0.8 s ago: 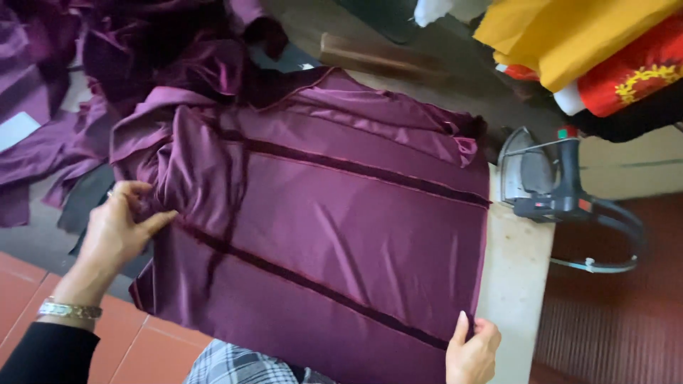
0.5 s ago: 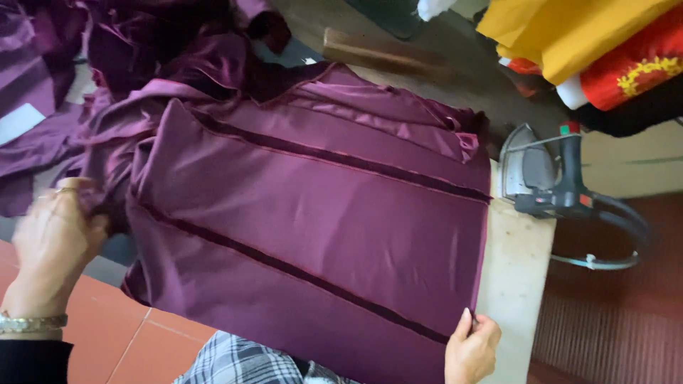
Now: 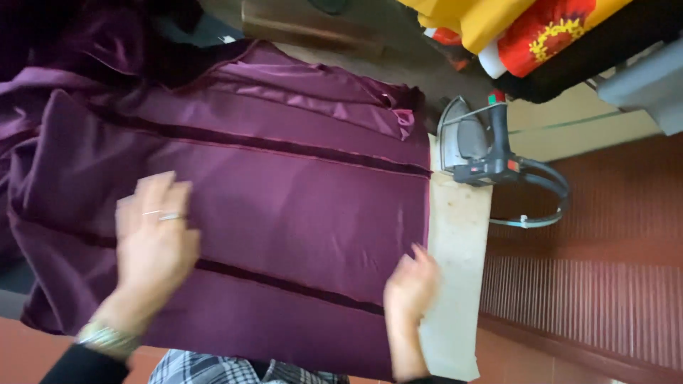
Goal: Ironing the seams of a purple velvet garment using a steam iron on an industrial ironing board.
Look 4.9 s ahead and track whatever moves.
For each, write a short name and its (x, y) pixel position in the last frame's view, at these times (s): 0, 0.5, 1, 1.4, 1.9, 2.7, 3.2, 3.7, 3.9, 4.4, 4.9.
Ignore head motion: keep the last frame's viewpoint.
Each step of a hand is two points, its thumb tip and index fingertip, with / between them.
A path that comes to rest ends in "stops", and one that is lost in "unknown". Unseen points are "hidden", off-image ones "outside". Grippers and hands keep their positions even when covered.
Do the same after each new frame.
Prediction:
steam iron: (477, 144) (477, 144) (471, 147) (472, 156) (391, 227) (364, 223) (226, 216) (372, 254) (423, 267) (383, 282) (378, 245)
left hand: (195, 235)/(186, 188) (191, 212)/(166, 174) (131, 229)/(129, 189) (141, 216)/(137, 189) (141, 217)/(137, 189) (201, 203)/(183, 169) (109, 205)/(113, 178) (113, 205)/(117, 178) stops
right hand: (406, 260)/(411, 249) (403, 233)/(416, 214) (482, 122)/(493, 125) (484, 111)/(486, 143) (383, 219)/(406, 229) (351, 212)/(382, 223) (193, 214)/(241, 213) (363, 253)/(388, 259) (418, 271)/(442, 277) (379, 300)/(399, 283) (370, 229)/(401, 246)

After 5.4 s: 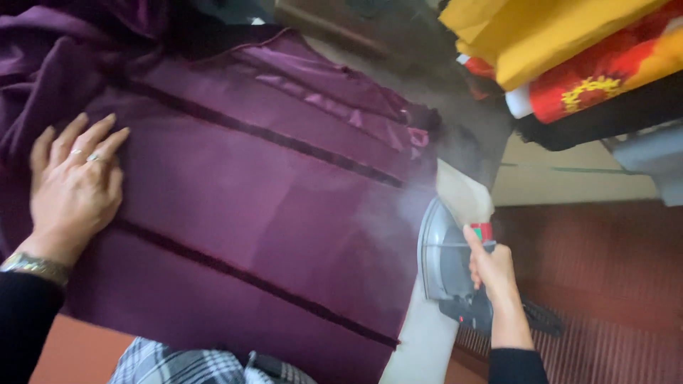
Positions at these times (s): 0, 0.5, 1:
steam iron: (457, 259) (481, 182) (484, 176)
right hand: (465, 227)/(474, 260) (497, 138)/(500, 169) (439, 281)/(443, 281)

